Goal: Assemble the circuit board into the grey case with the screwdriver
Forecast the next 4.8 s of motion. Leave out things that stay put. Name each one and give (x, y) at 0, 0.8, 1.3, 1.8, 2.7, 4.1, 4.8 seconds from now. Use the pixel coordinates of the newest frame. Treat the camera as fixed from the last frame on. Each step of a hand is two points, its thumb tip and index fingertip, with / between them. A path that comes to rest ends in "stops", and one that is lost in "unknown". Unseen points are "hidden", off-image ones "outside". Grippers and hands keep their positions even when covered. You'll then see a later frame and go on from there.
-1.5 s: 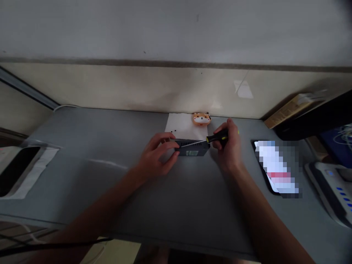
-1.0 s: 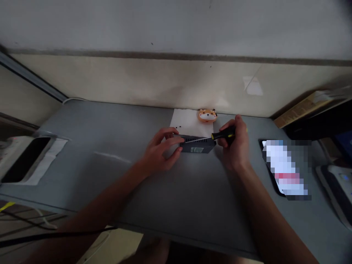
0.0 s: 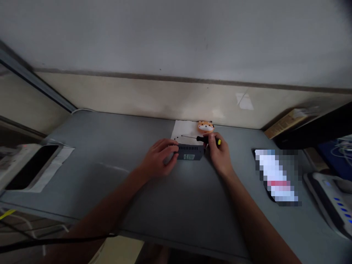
black and yellow screwdriver: (202, 139) (237, 144) (232, 144) (232, 144) (231, 144) (204, 138) (200, 140)
left hand: (176, 153)/(179, 153) (195, 152)/(198, 153) (195, 152)/(197, 153) (195, 152)/(197, 153) (196, 152)/(201, 151) (184, 157)/(197, 155) (176, 147)/(182, 144)
right hand: (210, 132)/(203, 138) (259, 127)/(243, 139) (252, 127)/(239, 139) (249, 127)/(238, 140) (249, 128)/(238, 140) (209, 132)/(204, 137) (206, 134)/(201, 139)

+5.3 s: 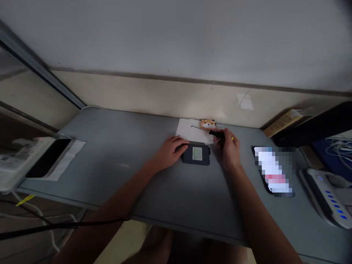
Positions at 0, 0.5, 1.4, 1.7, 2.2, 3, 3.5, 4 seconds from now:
black and yellow screwdriver: (214, 133) (224, 131) (218, 144) (216, 144) (215, 144) (200, 141) (199, 140) (226, 142)
left hand: (186, 145)/(190, 144) (188, 165)/(194, 148) (181, 138)/(186, 144) (180, 143)/(184, 144) (180, 145)/(186, 147) (166, 140)/(173, 145) (188, 156)/(198, 155) (187, 155)/(195, 152)
right hand: (226, 124)/(216, 132) (238, 123)/(227, 130) (230, 134)/(222, 141) (226, 136)/(219, 142) (225, 137)/(218, 142) (206, 134)/(202, 139) (204, 136)/(201, 140) (241, 127)/(234, 139)

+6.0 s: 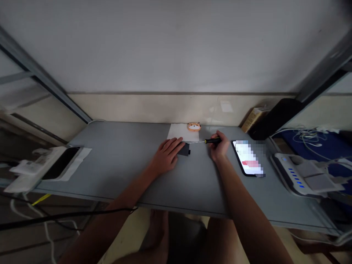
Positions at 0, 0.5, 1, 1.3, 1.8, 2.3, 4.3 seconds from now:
black and yellow screwdriver: hidden (208, 140) (209, 140) (210, 139) (209, 140) (213, 139) (216, 147)
left hand: (174, 153)/(186, 143) (174, 153)/(187, 141) (174, 152)/(187, 141) (174, 152)/(187, 142) (175, 152)/(186, 143) (176, 152)/(186, 144) (171, 146)/(172, 139)

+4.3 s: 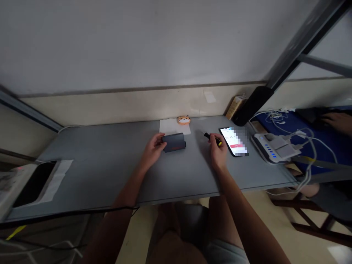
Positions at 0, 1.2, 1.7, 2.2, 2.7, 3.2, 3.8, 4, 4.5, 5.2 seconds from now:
black and yellow screwdriver: (208, 136) (201, 156) (200, 156) (203, 156) (197, 158) (184, 159) (183, 159) (185, 158) (190, 156) (193, 155)
left hand: (166, 142)/(165, 135) (165, 143)/(167, 138) (165, 144)/(166, 137) (162, 142)/(166, 138) (162, 144)/(167, 138) (163, 143)/(166, 138) (162, 142)/(166, 138) (164, 145)/(167, 143) (169, 147)/(171, 149) (164, 129)/(165, 131)
right hand: (211, 136)/(209, 138) (205, 153)/(201, 157) (205, 153)/(201, 157) (207, 153)/(203, 156) (200, 155)/(197, 159) (186, 157)/(183, 159) (186, 158)/(183, 158) (189, 157)/(187, 158) (196, 153)/(192, 156) (199, 152)/(194, 156)

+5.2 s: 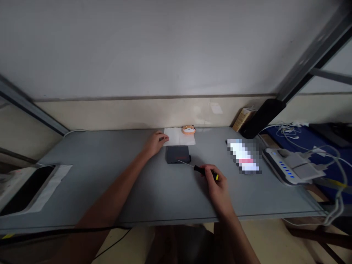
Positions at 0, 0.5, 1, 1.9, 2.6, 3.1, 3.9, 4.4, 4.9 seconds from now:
dark grey case: (178, 154) (178, 154) (178, 156) (173, 160) (166, 160) stops
black and yellow screwdriver: (199, 169) (199, 169) (196, 131) (196, 148) (190, 147) (191, 148) (188, 155) stops
left hand: (168, 139)/(169, 141) (167, 142)/(168, 137) (171, 158)/(173, 148) (170, 156)/(175, 149) (165, 155)/(171, 150) stops
right hand: (206, 166)/(199, 170) (206, 166)/(202, 172) (202, 124)/(203, 133) (200, 137)/(202, 144) (193, 137)/(194, 144) (194, 138)/(195, 145) (189, 143)/(191, 150) stops

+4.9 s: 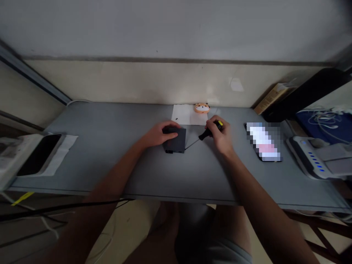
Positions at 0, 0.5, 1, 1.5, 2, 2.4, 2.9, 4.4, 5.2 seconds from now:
dark grey case: (175, 140) (175, 140) (177, 141) (177, 140) (178, 142) (177, 141) (177, 140) (176, 139) (184, 139)
black and yellow screwdriver: (203, 135) (206, 134) (207, 135) (209, 131) (213, 130) (213, 129) (215, 129) (220, 127) (222, 134)
left hand: (177, 134)/(179, 130) (177, 134)/(179, 130) (180, 134)/(184, 137) (182, 136)/(185, 138) (188, 144)/(189, 144) (189, 143)/(189, 145) (187, 136)/(188, 139) unknown
right hand: (205, 121)/(207, 130) (208, 119)/(209, 128) (209, 121)/(210, 129) (212, 118)/(212, 127) (218, 116)/(217, 125) (219, 116)/(218, 124) (221, 116)/(219, 124) (227, 115)/(225, 123) (226, 115)/(230, 127)

